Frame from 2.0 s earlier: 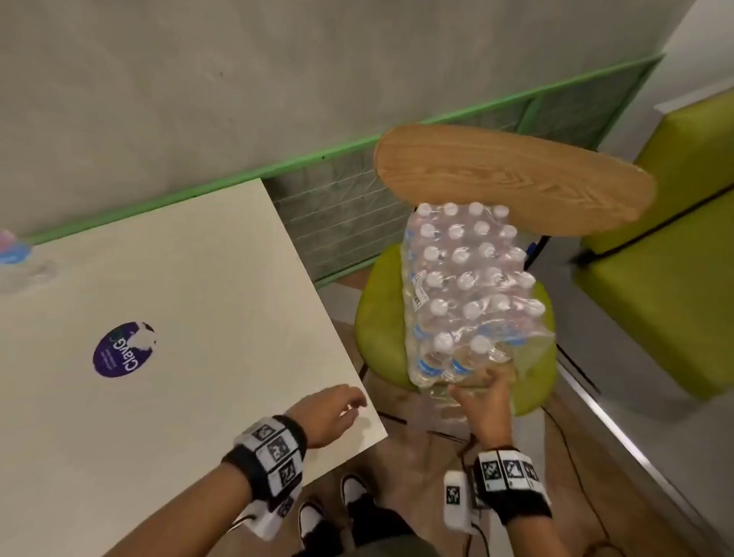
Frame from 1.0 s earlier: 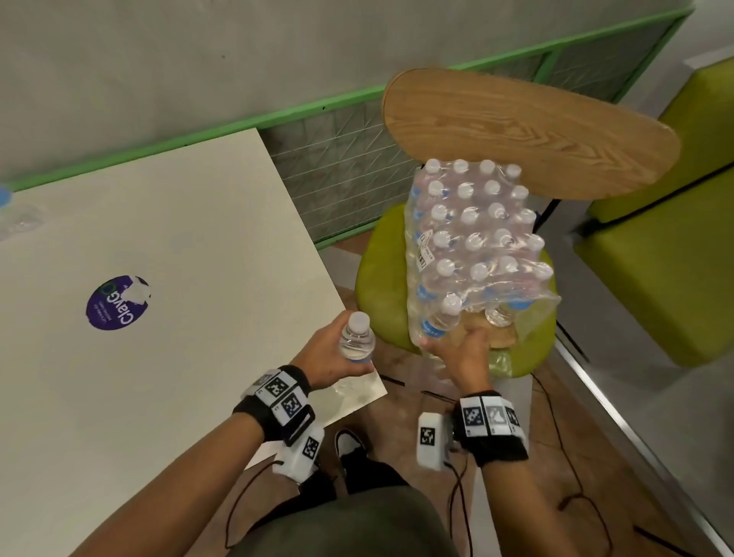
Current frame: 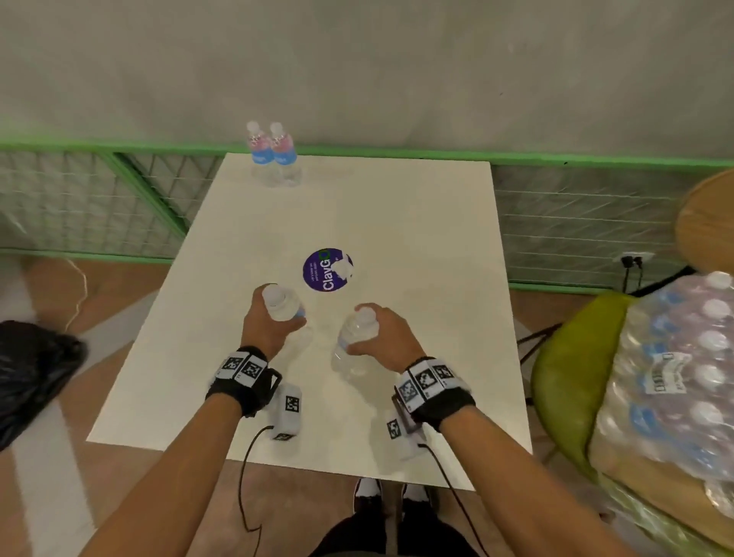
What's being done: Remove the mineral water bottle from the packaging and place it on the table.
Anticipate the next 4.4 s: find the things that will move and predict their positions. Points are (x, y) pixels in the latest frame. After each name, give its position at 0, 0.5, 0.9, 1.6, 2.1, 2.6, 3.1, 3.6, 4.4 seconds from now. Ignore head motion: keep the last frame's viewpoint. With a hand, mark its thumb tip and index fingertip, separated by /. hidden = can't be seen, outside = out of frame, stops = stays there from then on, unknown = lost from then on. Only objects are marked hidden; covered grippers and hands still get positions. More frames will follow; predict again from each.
small clear water bottle: (284, 307) (260, 303) (263, 307) hidden hidden hidden hidden (261, 307) (261, 307)
small clear water bottle: (357, 336) (302, 301) (298, 306) stops
small clear water bottle: outside outside outside outside outside (656, 506) (597, 436) (402, 383) (249, 342)
small clear water bottle: outside outside outside outside outside outside outside (531, 466) (288, 336)
left hand: (304, 321)/(280, 293) (274, 318)/(258, 290) (269, 337)/(238, 309) (591, 480)/(600, 475) (692, 510)/(694, 466) (669, 506)/(667, 492) (610, 437)/(593, 404) (411, 362)/(397, 363) (271, 335)/(252, 321)
right hand: (346, 352)/(355, 314) (283, 310)/(296, 281) (284, 324)/(301, 279) (707, 517)/(733, 516) outside (698, 507)/(715, 501) outside (526, 491)/(532, 443) (282, 353)/(297, 322)

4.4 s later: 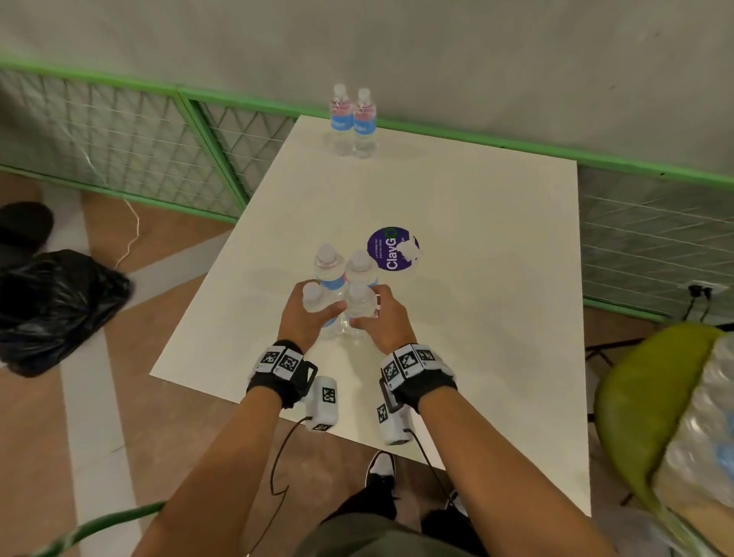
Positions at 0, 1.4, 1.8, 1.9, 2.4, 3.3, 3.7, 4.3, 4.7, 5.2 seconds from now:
small clear water bottle: hidden outside outside outside outside (398, 359) (312, 342) (313, 345) (321, 342) (321, 342)
small clear water bottle: outside outside outside outside outside (452, 386) (362, 348) (347, 342) stops
left hand: (343, 304)/(325, 287) outside outside outside outside (422, 379)/(401, 346) (337, 362)/(309, 332) (342, 363)/(311, 336) (383, 375)/(369, 356) outside
right hand: (351, 323)/(366, 296) outside outside outside outside (452, 403)/(462, 357) (350, 363)/(371, 327) (334, 366)/(357, 321) (452, 421)/(452, 414) outside

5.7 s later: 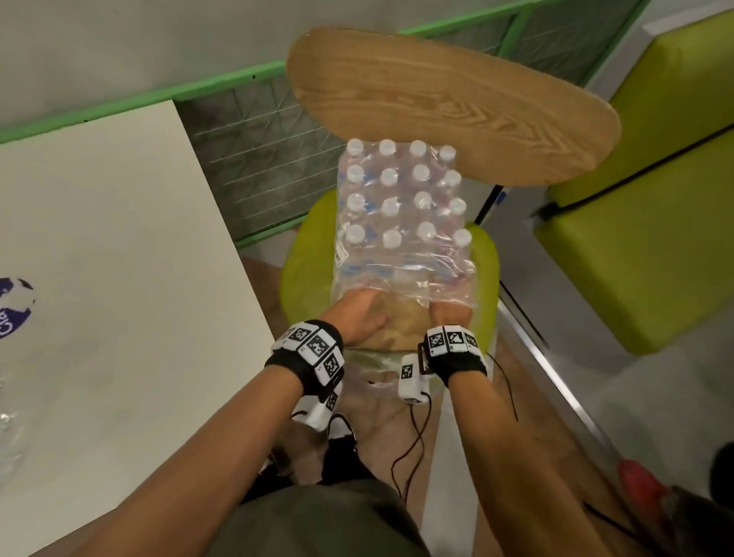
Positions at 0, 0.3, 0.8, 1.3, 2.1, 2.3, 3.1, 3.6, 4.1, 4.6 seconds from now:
small clear water bottle: (456, 263) (382, 343) (352, 343) (258, 362) outside outside hidden hidden hidden hidden
small clear water bottle: (423, 248) (423, 248) (428, 256) (340, 382) (45, 359) (30, 347) (25, 344) stops
small clear water bottle: (390, 255) (390, 255) (390, 255) (390, 255) hidden hidden hidden hidden (391, 303) (333, 348)
left hand: (390, 315)/(386, 290) (416, 328)/(403, 331) (382, 327)/(372, 320) (289, 352)/(285, 331) outside outside outside (353, 339)/(348, 277) (374, 328)/(347, 326) (357, 352)/(345, 309)
right hand: (431, 303)/(436, 299) (376, 359)/(380, 342) (426, 317)/(427, 329) (332, 393)/(343, 356) (22, 386)/(31, 340) (10, 371)/(20, 325) (32, 375)/(42, 342) (388, 319)/(394, 304) (376, 309)/(389, 296) (387, 310)/(386, 300)

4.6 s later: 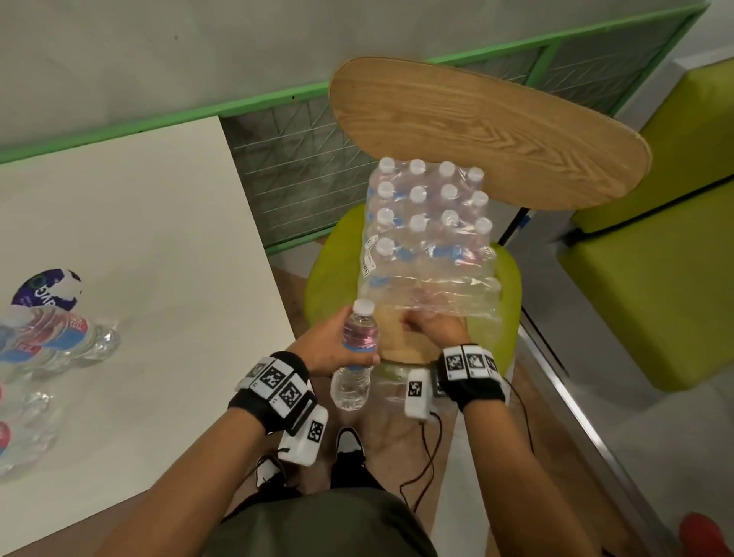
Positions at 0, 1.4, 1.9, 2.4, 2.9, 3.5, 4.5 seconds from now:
small clear water bottle: (357, 355) (37, 390) outside outside outside hidden hidden
small clear water bottle: (382, 265) (109, 369) (39, 367) (20, 371) (35, 368) hidden hidden
small clear water bottle: (476, 241) hidden hidden hidden hidden (476, 247) (363, 335)
left hand: (380, 361)/(371, 318) (81, 391)/(34, 367) (26, 380)/outside (13, 380)/outside (234, 310)/(229, 273) (391, 312)/(398, 261) (395, 330)/(380, 315)
right hand: (410, 323)/(410, 313) (104, 387)/(117, 339) (46, 388)/(61, 338) (43, 386)/(57, 334) (251, 374)/(238, 372) (429, 308)/(429, 314) (428, 301)/(431, 301)

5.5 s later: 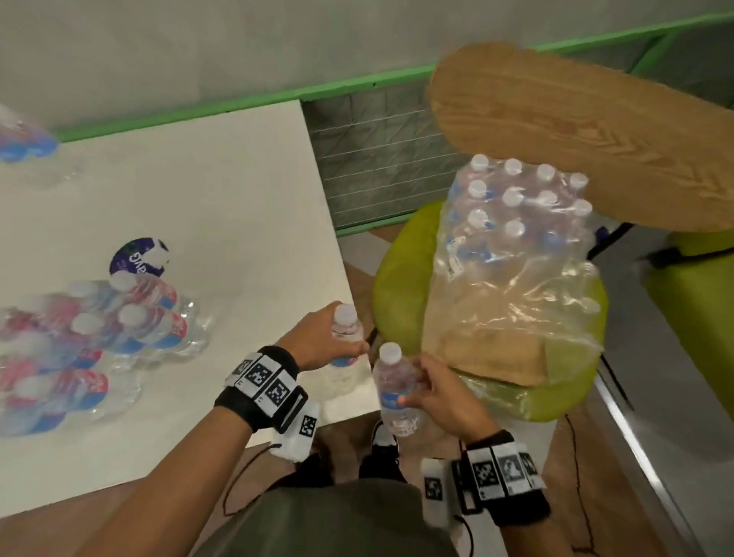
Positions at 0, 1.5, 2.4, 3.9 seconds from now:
small clear water bottle: (397, 389) (185, 371) stops
small clear water bottle: (505, 246) hidden (506, 271) (395, 333)
small clear water bottle: (470, 238) (470, 238) (470, 238) (492, 345)
left hand: (371, 349)/(357, 327) (132, 327)/(137, 301) (483, 313)/(470, 277) (427, 329)/(413, 300)
right hand: (401, 404)/(402, 374) (224, 394)/(229, 359) (506, 342)/(505, 328) (488, 336)/(498, 333)

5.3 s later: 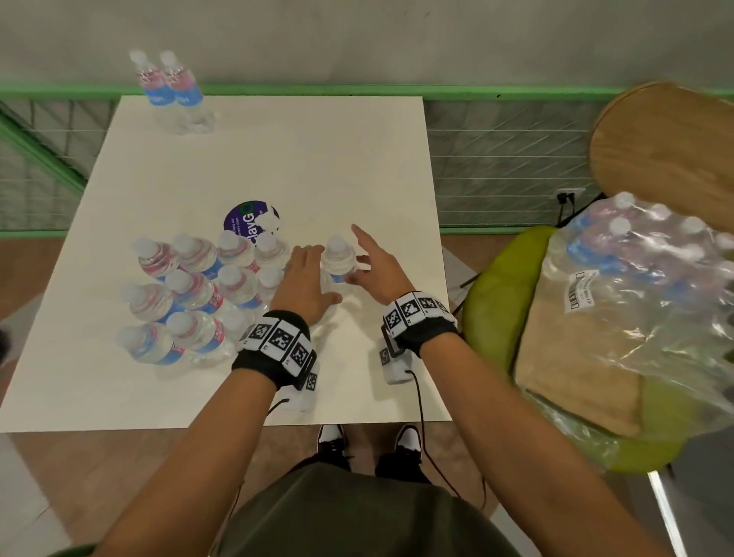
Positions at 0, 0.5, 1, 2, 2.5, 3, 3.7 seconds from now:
small clear water bottle: hidden hidden (725, 291) (600, 370) (598, 362) (599, 364) (425, 322)
small clear water bottle: (676, 268) (676, 268) (676, 268) (676, 268) (671, 318) (666, 372) (474, 369)
left hand: (341, 297)/(322, 252) (536, 342)/(546, 279) (609, 344)/(675, 310) (634, 372)/(658, 320) (630, 363)/(652, 317) (631, 363)/(655, 327) (454, 319)/(452, 304)
right hand: (346, 278)/(353, 230) (554, 387)/(543, 386) (635, 354)/(626, 349) (593, 391)/(595, 361) unknown

